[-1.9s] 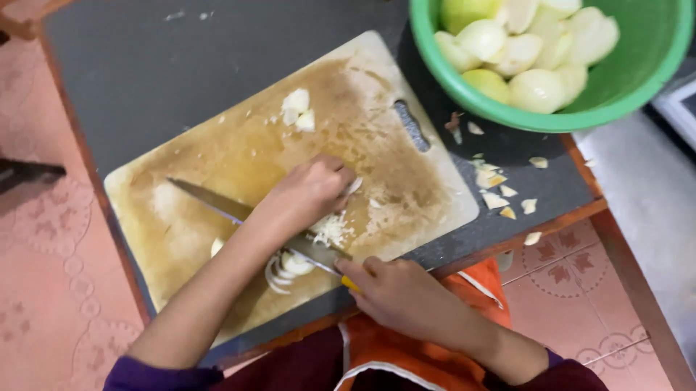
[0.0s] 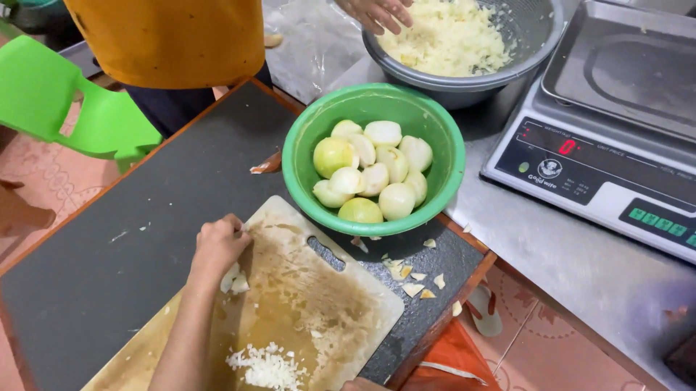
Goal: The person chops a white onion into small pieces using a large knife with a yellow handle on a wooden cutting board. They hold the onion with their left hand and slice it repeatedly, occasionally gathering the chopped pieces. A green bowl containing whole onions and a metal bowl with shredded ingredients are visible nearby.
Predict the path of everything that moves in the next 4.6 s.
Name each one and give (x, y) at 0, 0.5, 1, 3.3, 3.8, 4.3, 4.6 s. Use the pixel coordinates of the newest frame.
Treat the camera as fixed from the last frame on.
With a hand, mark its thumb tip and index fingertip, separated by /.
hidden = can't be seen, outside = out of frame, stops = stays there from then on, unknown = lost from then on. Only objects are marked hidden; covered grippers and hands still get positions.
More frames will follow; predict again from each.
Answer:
large knife with yellow handle: hidden hidden outside hidden hidden (302, 346) (281, 366)
left hand: (248, 236)/(241, 232) (254, 246)/(255, 241) outside (85, 326)/(103, 341) outside outside outside

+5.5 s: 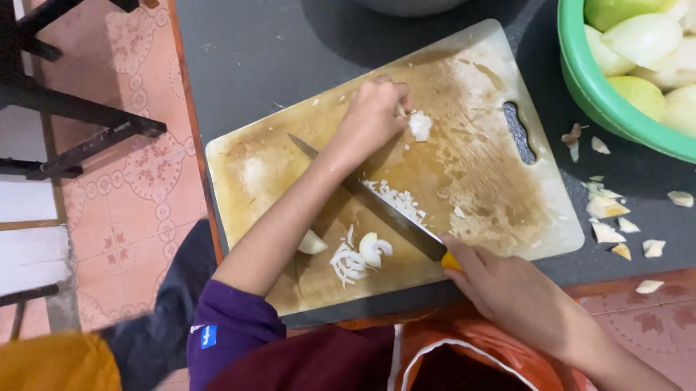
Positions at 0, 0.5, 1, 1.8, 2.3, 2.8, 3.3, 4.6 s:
large knife with yellow handle: (399, 223) (412, 210) (416, 206) (404, 202) (409, 199) (412, 199) (403, 210) (418, 196)
bunch of white onion chunks: (416, 124) (430, 129) (439, 138) (358, 213) (351, 205) (350, 199) (344, 199) (333, 197)
left hand: (393, 121)/(404, 116) (434, 142)/(423, 130) (430, 153)/(428, 141) (359, 225)/(363, 213) (352, 217)/(350, 205) (343, 206)/(348, 192) (348, 212)/(353, 203) (336, 206)/(342, 206)
right hand: (449, 278)/(444, 236) (458, 272)/(457, 234) (462, 271)/(461, 229) (462, 270)/(455, 227) (457, 274)/(456, 229) (458, 276)/(457, 232) (450, 283)/(451, 241) (441, 269)/(466, 236)

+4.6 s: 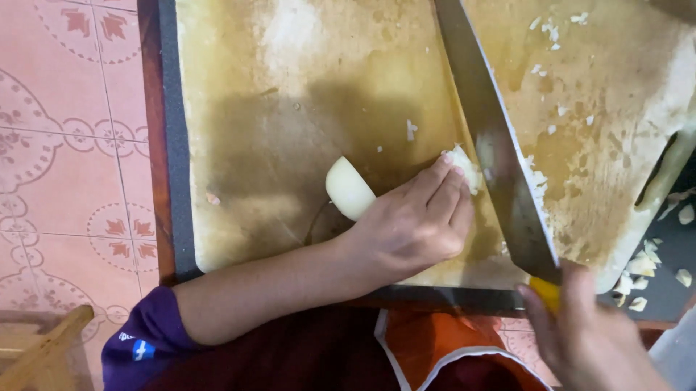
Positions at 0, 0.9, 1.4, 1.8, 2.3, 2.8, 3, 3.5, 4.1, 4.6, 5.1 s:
large knife with yellow handle: (509, 185) (495, 140) (509, 180) (513, 179) (512, 176) (506, 165) (507, 188) (495, 171) (503, 170) (514, 177) (487, 182)
bunch of white onion chunks: (461, 168) (461, 164) (465, 164) (465, 163) (461, 163) (462, 170) (460, 172) (459, 173) (455, 173) (457, 175) (461, 186)
left hand: (459, 185)/(460, 184) (449, 188)/(461, 182) (450, 179)/(455, 189) (449, 181)/(455, 190) (460, 218)/(455, 190) (449, 190)/(451, 204) (451, 180)/(448, 202) (449, 188)/(452, 207) (413, 171)/(430, 175) (412, 170)/(412, 195) (424, 167)/(424, 194)
right hand: (515, 292)/(553, 263) (496, 238)/(532, 235) (501, 270)/(540, 267) (515, 280)/(555, 274) (514, 269)/(552, 258) (501, 252)/(540, 253) (516, 279)/(551, 277) (489, 252)/(525, 254) (503, 257)/(539, 256) (514, 260)/(553, 263) (482, 257)/(515, 267)

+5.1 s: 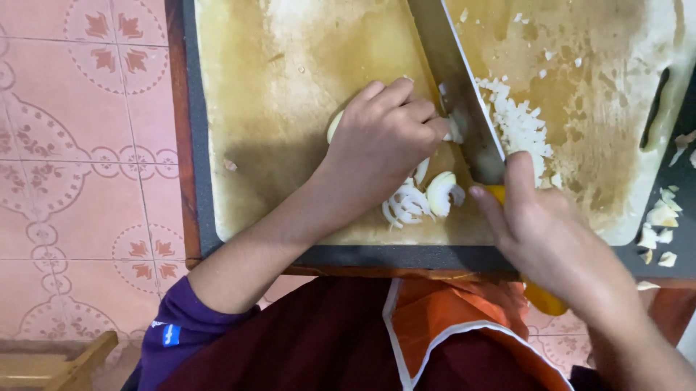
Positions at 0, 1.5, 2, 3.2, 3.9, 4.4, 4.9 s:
large knife with yellow handle: (473, 125) (503, 135) (498, 128) (540, 125) (551, 149) (589, 153) (521, 160)
bunch of white onion chunks: (449, 130) (454, 133) (462, 129) (484, 126) (476, 141) (470, 138) (465, 136)
pile of finely chopped onion: (519, 125) (519, 125) (519, 125) (517, 125) (538, 141) stops
left hand: (413, 119)/(415, 141) (418, 112)/(413, 144) (428, 122)/(414, 140) (465, 147)/(508, 102) (466, 163)/(467, 140) (507, 144)/(483, 149) (452, 144)/(452, 121)
right hand: (478, 198)/(511, 202) (511, 209)/(550, 210) (502, 188)/(539, 192) (539, 221)/(558, 208) (550, 245)/(569, 227) (578, 243)/(594, 228) (529, 248)/(547, 226)

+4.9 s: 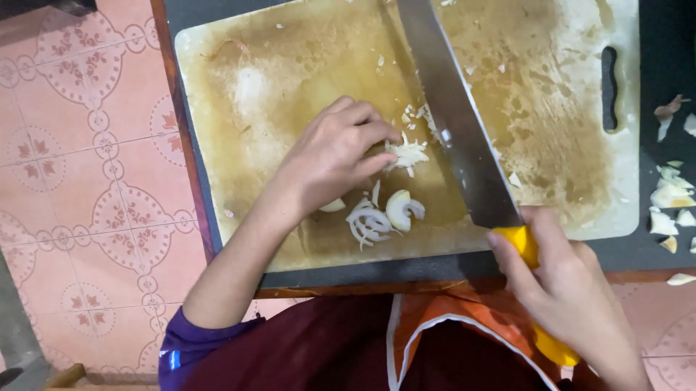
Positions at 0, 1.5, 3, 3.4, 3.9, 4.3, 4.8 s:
large knife with yellow handle: (475, 163) (459, 160) (454, 157) (453, 170) (444, 152) (450, 161) (451, 151)
bunch of white onion chunks: (407, 153) (409, 143) (386, 146) (360, 162) (321, 176) stops
left hand: (394, 162)/(393, 142) (391, 160)/(402, 159) (371, 157)/(382, 168) (380, 145)/(382, 147) (357, 140)/(363, 137) (355, 137)/(359, 136) (342, 132)/(347, 127)
right hand: (497, 246)/(519, 222) (478, 236)/(502, 212) (469, 222)/(508, 223) (468, 236)/(504, 233) (460, 219)/(490, 214) (492, 231)/(507, 200) (487, 195)/(509, 190)

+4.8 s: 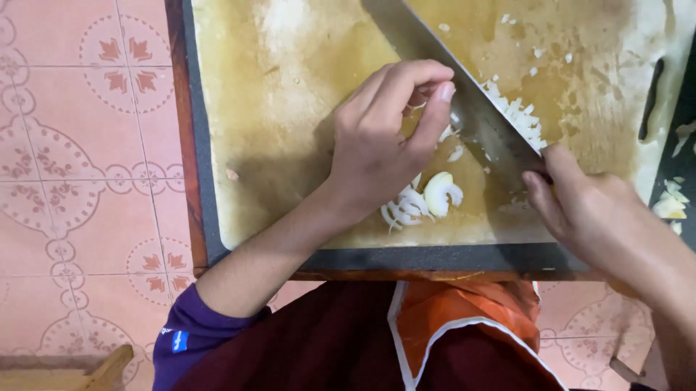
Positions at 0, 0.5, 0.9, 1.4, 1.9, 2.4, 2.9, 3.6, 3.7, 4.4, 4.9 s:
large knife with yellow handle: (498, 133) (480, 143) (500, 121) (508, 110) (498, 129) (511, 118) (467, 142) (535, 123) (569, 124) (565, 166) (536, 151)
pile of finely chopped onion: (518, 117) (518, 117) (518, 117) (518, 117) (518, 117) (518, 117) (518, 117) (491, 107) (503, 118) stops
left hand: (441, 84)/(447, 79) (419, 83)/(420, 63) (417, 79)/(424, 61) (423, 76)/(429, 67) (418, 78)/(425, 63) (416, 85)/(423, 72) (410, 79)/(420, 63) (418, 77)/(423, 66) (433, 86)/(430, 69) (565, 204)/(580, 119) (508, 179)/(507, 167)
right hand: (533, 184)/(554, 181) (532, 189)/(549, 181) (531, 172)/(555, 170) (522, 156)/(548, 165) (527, 192)/(553, 191) (537, 182)/(560, 181) (505, 194)/(521, 192) (559, 196)/(565, 204) (581, 194)/(582, 205) (574, 239)/(560, 233) (557, 244)/(573, 222)

